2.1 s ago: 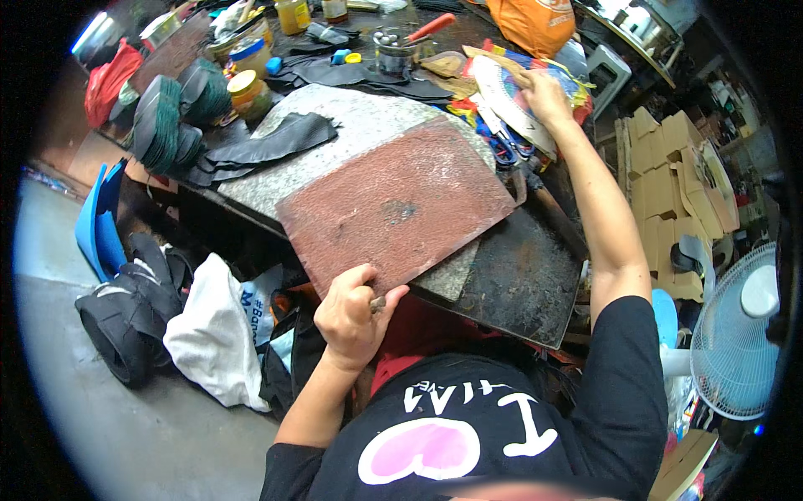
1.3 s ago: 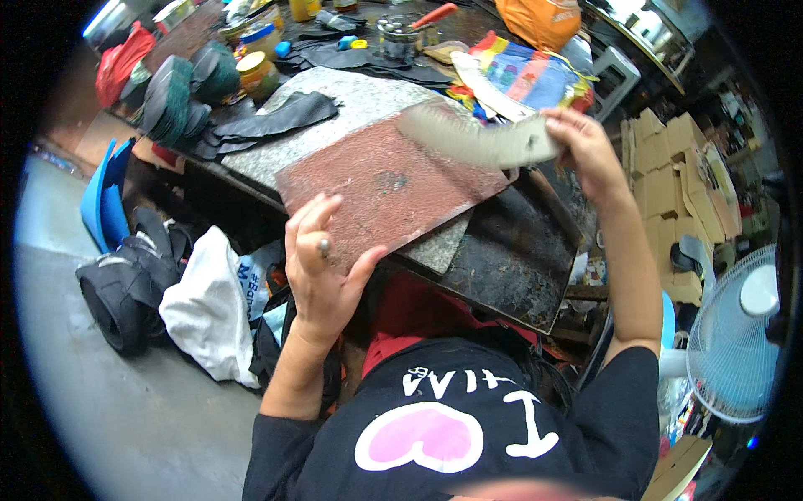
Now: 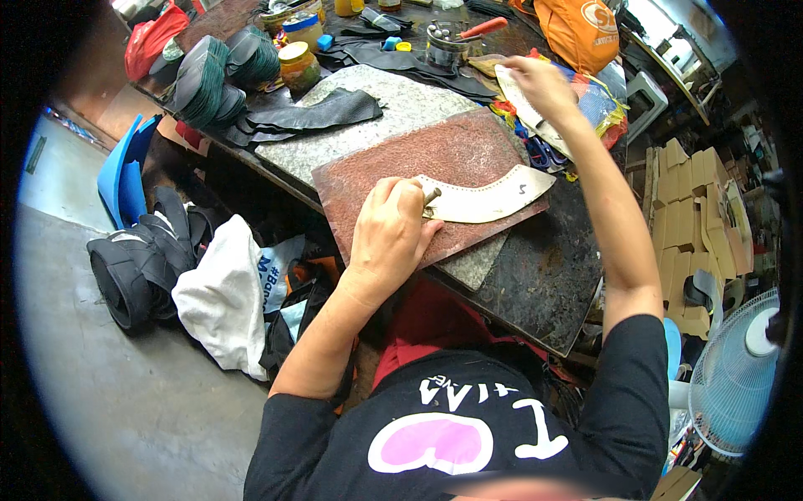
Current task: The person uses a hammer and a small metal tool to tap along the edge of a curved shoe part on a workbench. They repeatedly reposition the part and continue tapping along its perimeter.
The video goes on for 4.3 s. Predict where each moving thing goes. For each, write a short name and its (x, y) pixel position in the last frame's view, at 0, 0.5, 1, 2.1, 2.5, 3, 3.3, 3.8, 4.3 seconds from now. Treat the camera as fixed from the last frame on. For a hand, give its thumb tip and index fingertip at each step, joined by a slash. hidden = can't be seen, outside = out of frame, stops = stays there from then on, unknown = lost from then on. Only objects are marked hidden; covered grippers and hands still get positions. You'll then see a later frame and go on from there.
curved cream template marked 5: (489, 202) (478, 201) (473, 198) (520, 254) (567, 304) (612, 331) (610, 312) (555, 272) (557, 280)
small metal punch: (430, 197) (421, 182) (408, 186) (382, 267) (493, 285) (533, 269) (544, 313) (484, 324) (513, 317)
curved black leather piece: hidden (425, 66) (442, 55) (566, 272) (566, 272) (560, 259) (567, 277) (512, 295) (573, 243)
left hand: (434, 226)/(421, 193) (429, 218)/(416, 183) (420, 204)/(407, 176) (460, 253)/(415, 264) (538, 307)/(515, 303) (513, 273)/(517, 267) (532, 307)/(528, 308) (494, 318)/(490, 316) (503, 312)/(506, 307)
right hand: (507, 74)/(505, 62) (439, 62)/(436, 54) (488, 16)/(480, 3) (597, 236)/(612, 214) (623, 275)/(611, 246) (653, 284)/(668, 242) (658, 270)/(666, 231) (579, 244)/(600, 203) (571, 251)/(595, 210)

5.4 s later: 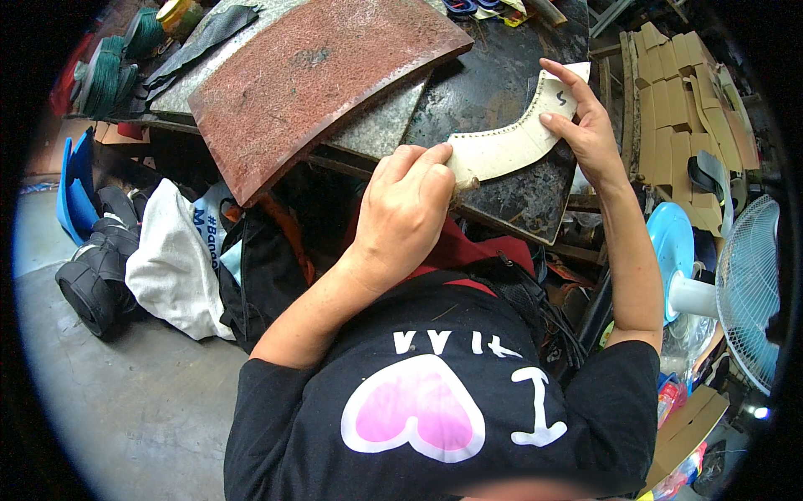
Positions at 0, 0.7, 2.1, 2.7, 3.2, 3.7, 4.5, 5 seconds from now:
curved cream template marked 5: (517, 142) (531, 132) (539, 123) stops
small metal punch: (467, 185) (502, 183) (518, 193) (520, 192) (522, 189) (543, 171) stops
left hand: (440, 190)/(443, 178) (481, 185)/(480, 172) (495, 191)/(494, 180) (495, 190)/(494, 179) (495, 189)/(499, 178) (512, 169)/(519, 159) (507, 172)/(523, 154) (506, 172)/(522, 154)
right hand: (542, 118)/(542, 63) (539, 112)/(545, 58) (564, 106)/(558, 78) (553, 100)/(555, 72) (568, 90)/(566, 66) (565, 94)/(565, 74) (555, 85)/(556, 77) (549, 85)/(554, 75)

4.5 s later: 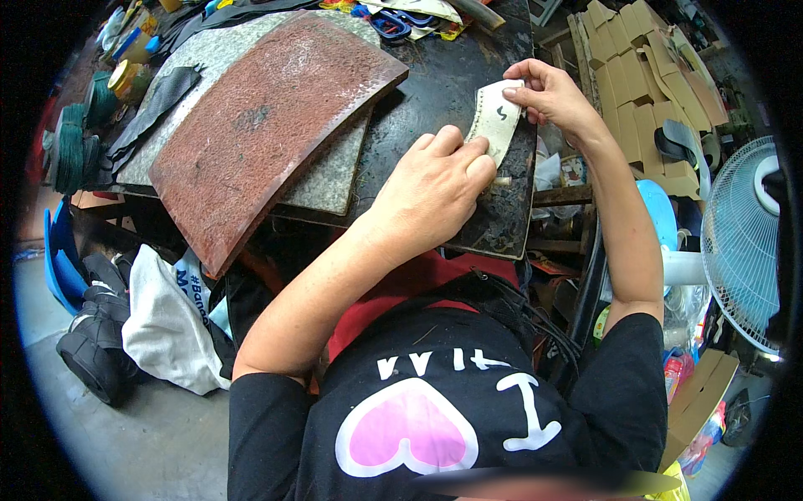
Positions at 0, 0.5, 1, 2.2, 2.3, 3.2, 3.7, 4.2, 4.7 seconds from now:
curved cream template marked 5: (494, 128) (493, 129) (491, 130) (457, 171) (455, 171) (489, 136) (493, 126) (493, 126) (491, 147)
claw hammer with dark handle: (479, 13) (479, 13) (479, 13) (479, 13) (479, 13) (479, 13) outside (557, 61) (521, 130)
small metal punch: (502, 182) (502, 182) (500, 179) (434, 250) (436, 250) (505, 185) (501, 174) (500, 175) (500, 182)
left hand: (464, 193)/(477, 173) (464, 194)/(476, 174) (462, 192)/(475, 170) (407, 251)/(399, 243) (406, 252)/(401, 244) (478, 186)/(479, 177) (473, 178)/(474, 166) (474, 179)/(478, 167) (473, 186)/(469, 178)
right hand: (502, 92)/(503, 82) (497, 93)/(501, 81) (508, 90)/(519, 66) (485, 154)/(489, 133) (483, 157)/(486, 136) (489, 116)/(482, 106) outside (554, 95)/(550, 62) (533, 150)/(529, 117)

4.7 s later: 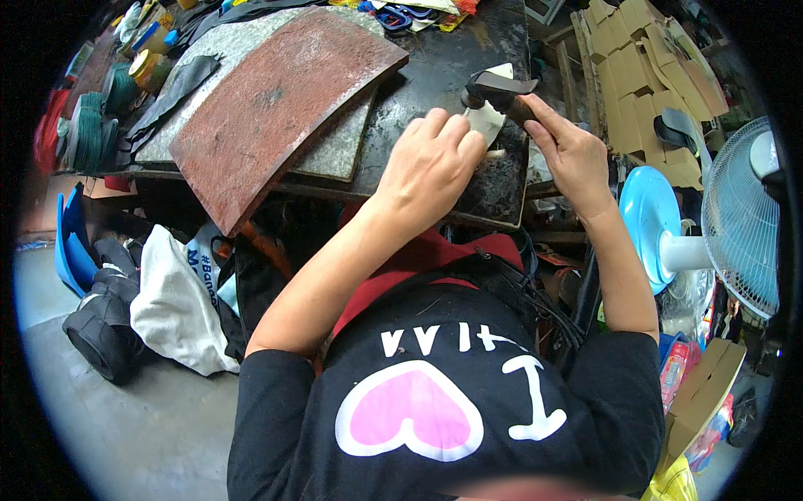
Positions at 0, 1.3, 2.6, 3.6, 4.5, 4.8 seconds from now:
curved cream template marked 5: (486, 121) (481, 115) (460, 142) (347, 50) (362, 60) (367, 60)
claw hammer with dark handle: (508, 100) (438, 140) (490, 21) (490, 21) (490, 21) (502, 32)
small metal punch: (496, 154) (445, 209) (400, 181) outside (320, 15) (313, 19)
left hand: (470, 159)/(465, 150) (425, 207)/(419, 202) (372, 181)/(363, 173) (290, 17)/(276, 9) (338, 53)/(314, 32) (338, 60)/(314, 28)
right hand: (527, 126)/(522, 96) (473, 160)/(461, 128) (516, 103)/(521, 97) (410, 44)/(410, 34) (415, 56)/(402, 44) (511, 51)/(522, 31)

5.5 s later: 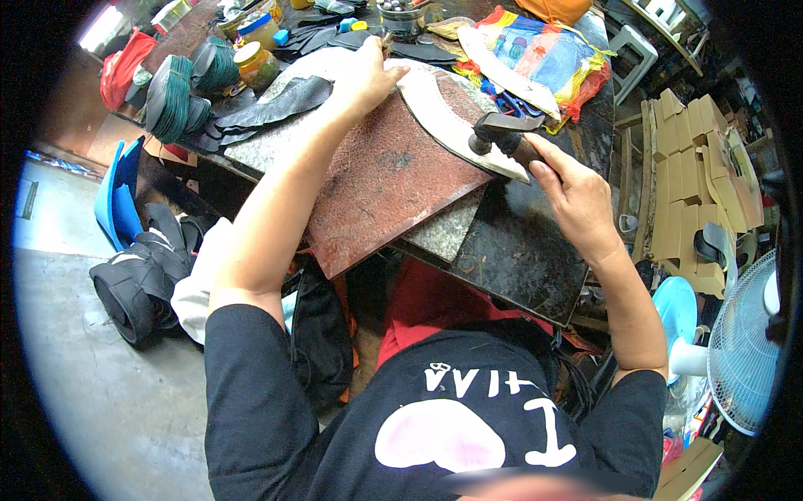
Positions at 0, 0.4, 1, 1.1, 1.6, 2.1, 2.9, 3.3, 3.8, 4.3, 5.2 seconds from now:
curved cream template marked 5: (449, 125) (450, 126) (451, 128) (451, 128) (464, 137) (456, 133) (466, 137) (466, 136) (459, 135) (466, 135) (460, 135)
claw hammer with dark handle: (512, 140) (514, 138) (512, 136) (512, 135) (566, 13) (493, 114) (547, 20) (491, 79) (486, 108) (584, 30) (494, 116)
small metal punch: (385, 41) (398, 30) (408, 52) (407, 52) (442, 54) (412, 47) (441, 56) (433, 53) (416, 52) (445, 59) (419, 53)
left hand: (410, 68)/(385, 54) (415, 55)/(392, 39) (423, 58)/(421, 59) (422, 59)/(421, 59) (447, 66)/(438, 58) (427, 54)/(425, 57) (444, 66)/(437, 58) (441, 65)/(434, 57) (430, 59)/(430, 58) (448, 71)/(441, 61) (432, 61)/(430, 62)
right hand: (533, 163)/(529, 135) (537, 165)/(535, 137) (536, 163)/(533, 136) (537, 163)/(533, 136) (582, 64)/(579, 27) (514, 138)/(510, 111) (561, 59)/(553, 29) (513, 105)/(509, 77) (509, 133)/(505, 104) (568, 50)/(565, 15) (514, 143)/(512, 114)

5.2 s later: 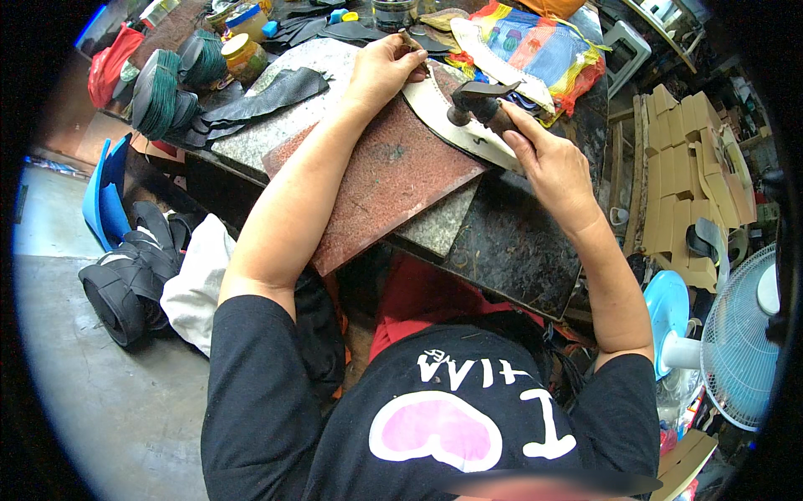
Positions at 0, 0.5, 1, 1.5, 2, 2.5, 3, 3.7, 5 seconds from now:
curved cream template marked 5: (452, 128) (462, 131) (452, 124) (452, 124) (465, 128) (463, 125) (455, 126) (465, 125) (468, 126)
claw hammer with dark handle: (489, 109) (497, 26) (500, 118) (499, 118) (538, 34) (493, 101) (493, 110) (502, 61) (611, 44)
small metal punch: (412, 44) (441, 55) (426, 45) (412, 41) (435, 47) (428, 46) (414, 45) (437, 50) (445, 56)
left hand: (424, 53)/(422, 53) (444, 67)/(435, 57) (435, 57)/(427, 50) (427, 50)/(426, 51) (440, 63)/(433, 54) (436, 56)/(429, 51) (427, 52)/(427, 53) (441, 66)/(436, 55) (447, 70)/(439, 60)
right hand: (508, 136)/(506, 107) (526, 54)/(522, 27) (521, 142)/(521, 112) (518, 144)/(516, 111) (567, 82)/(562, 51) (516, 126)/(514, 96) (512, 138)/(511, 109) (519, 95)/(519, 66) (574, 42)/(571, 4)

